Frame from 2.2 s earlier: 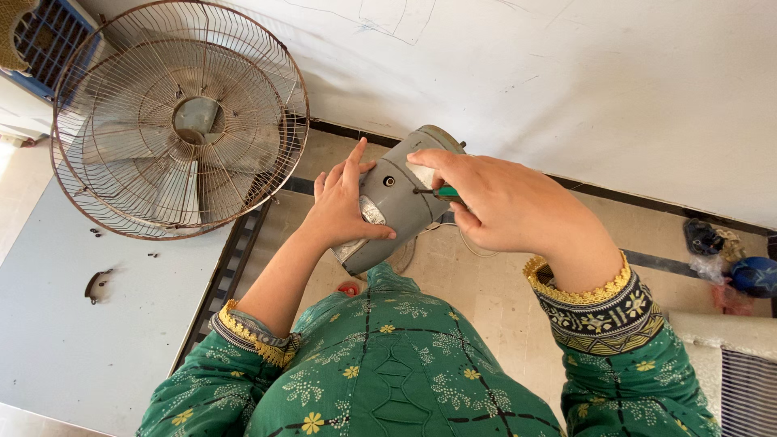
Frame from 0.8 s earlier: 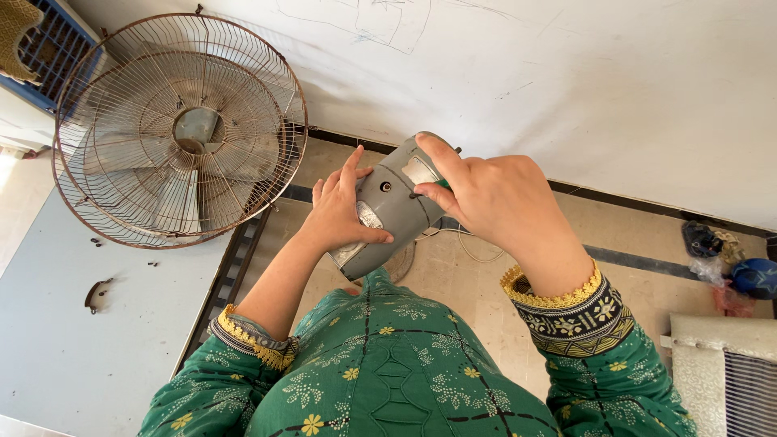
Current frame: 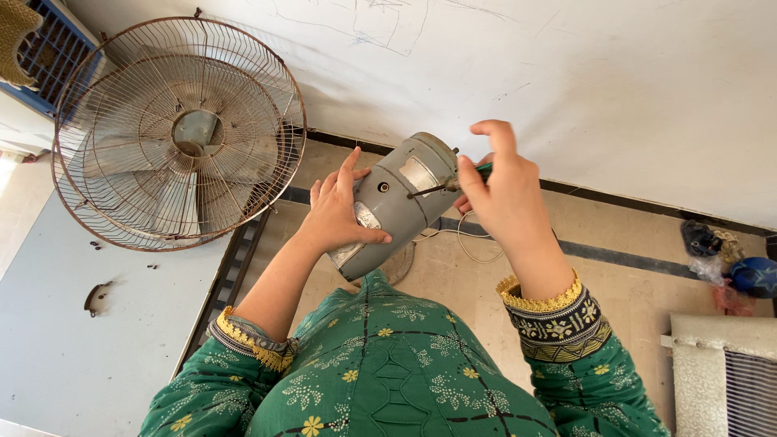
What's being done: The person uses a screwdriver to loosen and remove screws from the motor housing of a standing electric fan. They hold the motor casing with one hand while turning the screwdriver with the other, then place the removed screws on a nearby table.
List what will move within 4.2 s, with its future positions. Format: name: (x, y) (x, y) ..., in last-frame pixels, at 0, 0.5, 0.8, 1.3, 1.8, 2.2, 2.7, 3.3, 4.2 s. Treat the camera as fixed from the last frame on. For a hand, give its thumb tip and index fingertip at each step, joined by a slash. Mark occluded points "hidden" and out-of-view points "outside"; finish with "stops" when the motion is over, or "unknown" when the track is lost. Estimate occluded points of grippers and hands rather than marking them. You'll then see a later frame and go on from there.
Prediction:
green-handled screwdriver: (455, 182) (479, 188) (461, 199) (454, 203) (455, 199) (452, 193) (454, 188) (455, 179) (459, 198)
right hand: (462, 160)/(475, 131) (495, 171)/(530, 146) (473, 185)/(505, 154) (456, 192)/(489, 156) (446, 203)/(462, 155) (439, 192)/(462, 151) (449, 193)/(472, 139) (462, 178)/(509, 137) (461, 197)/(506, 137)

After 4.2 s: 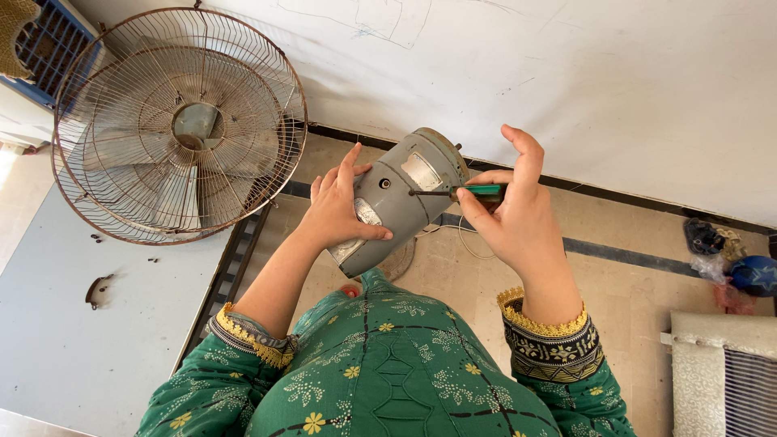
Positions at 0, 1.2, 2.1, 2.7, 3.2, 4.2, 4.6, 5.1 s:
green-handled screwdriver: (461, 193) (452, 187) (461, 177) (465, 182) (445, 171) (451, 187) (453, 190) (449, 193)
right hand: (463, 192)/(509, 131) (437, 189)/(459, 139) (471, 159)/(496, 134) (467, 174)/(492, 128) (441, 171)/(460, 140) (445, 191)/(477, 144) (437, 182)/(469, 142) (443, 203)/(455, 156)

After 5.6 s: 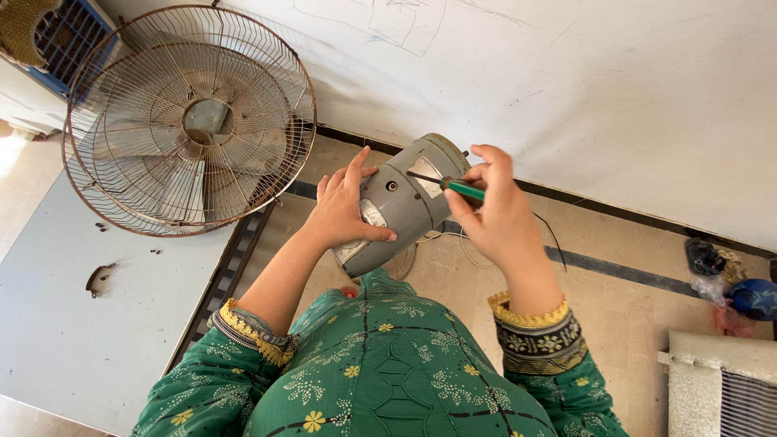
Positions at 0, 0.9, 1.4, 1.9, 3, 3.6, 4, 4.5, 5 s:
green-handled screwdriver: (452, 185) (465, 199) (460, 202) (457, 191) (451, 200) (470, 182) (473, 188) (465, 199) (460, 204)
right hand: (447, 191)/(477, 150) (462, 206)/(494, 149) (456, 210)/(466, 163) (452, 200)/(469, 153) (442, 207)/(431, 169) (471, 164)/(500, 136) (483, 176)/(516, 145) (465, 199)/(494, 159) (459, 208)/(481, 165)

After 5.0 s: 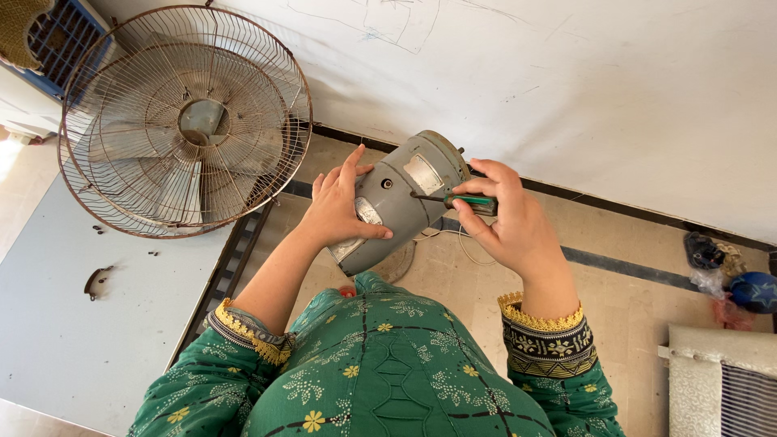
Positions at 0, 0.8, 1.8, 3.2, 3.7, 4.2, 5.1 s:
green-handled screwdriver: (456, 202) (452, 201) (453, 210) (434, 203) (443, 191) (458, 200) (441, 201)
right hand: (455, 205)/(477, 162) (450, 205)/(466, 168) (453, 219)/(463, 185) (446, 210)/(393, 200) (441, 182)/(438, 122) (454, 213)/(455, 152) (464, 215)/(421, 189)

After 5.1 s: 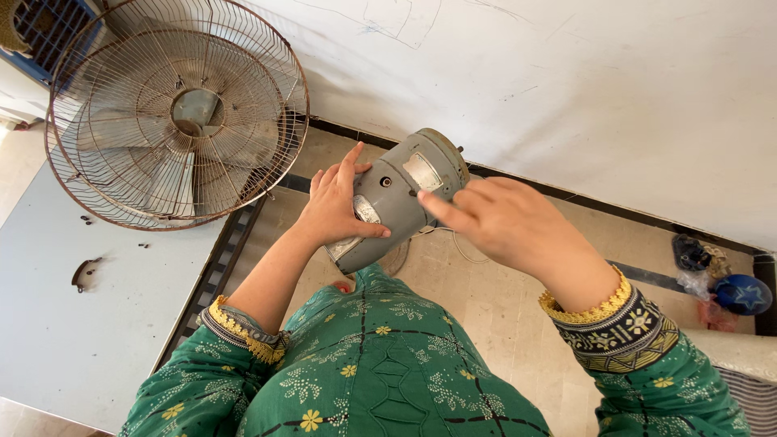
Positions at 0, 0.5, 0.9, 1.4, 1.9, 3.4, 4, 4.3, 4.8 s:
green-handled screwdriver: (444, 204) (442, 202) (441, 200) (502, 187) (495, 197) (481, 176) (478, 167) (481, 166) (441, 182)
grey fan motor housing: (396, 199) (396, 200) (393, 202) (401, 207) (424, 218) (436, 196) (435, 194) (434, 194) (430, 201)
left hand: (385, 239)/(358, 143) (385, 239)/(357, 145) (384, 240)/(359, 147) (402, 244)/(361, 155) (450, 287)/(389, 207) (381, 225)/(383, 154) (380, 225)/(375, 151) (379, 225)/(371, 156) (354, 233)/(333, 180)
right hand: (467, 218)/(425, 191) (443, 205)/(402, 170) (435, 208)/(437, 147) (494, 184)/(552, 143) (494, 207)/(540, 180) (476, 186)/(497, 178) (472, 178)/(495, 166) (475, 178)/(501, 162) (436, 196)/(469, 183)

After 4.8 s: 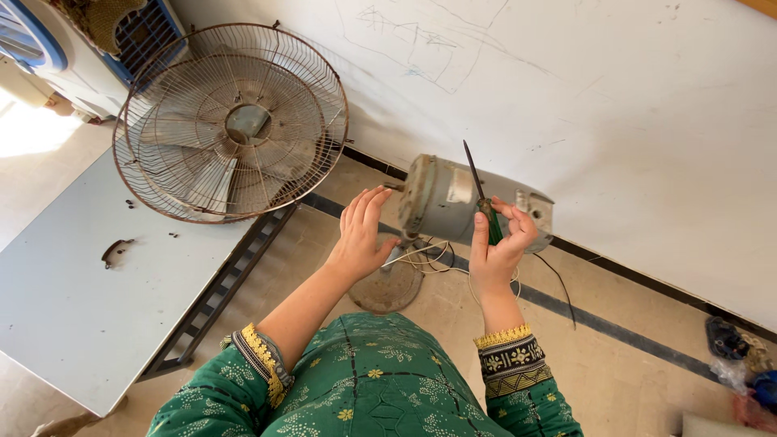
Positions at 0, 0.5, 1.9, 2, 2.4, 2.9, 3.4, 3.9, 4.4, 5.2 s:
green-handled screwdriver: (484, 205) (326, 212) (297, 263) (300, 266) (300, 265) (299, 266) (415, 333) (494, 377) (493, 356) (533, 354)
small dark screw: (171, 234) (171, 234) (210, 251) (212, 250) (211, 256) (271, 273) (385, 325) (463, 365) (455, 341) (506, 326)
left hand: (395, 242)/(387, 190) (257, 248)/(240, 203) (212, 254)/(205, 241) (214, 253)/(207, 238) (213, 254)/(204, 239) (266, 275)/(249, 251) (375, 328)/(355, 286) (458, 361)/(442, 330) (448, 337)/(438, 314) (444, 281)/(453, 225)
right hand: (477, 217)/(510, 209) (324, 225)/(352, 218) (296, 275)/(316, 266) (299, 278)/(320, 269) (299, 276)/(320, 267) (309, 284)/(329, 258) (390, 336)/(437, 301) (471, 376)/(524, 352) (467, 355)/(510, 331) (506, 333)/(549, 343)

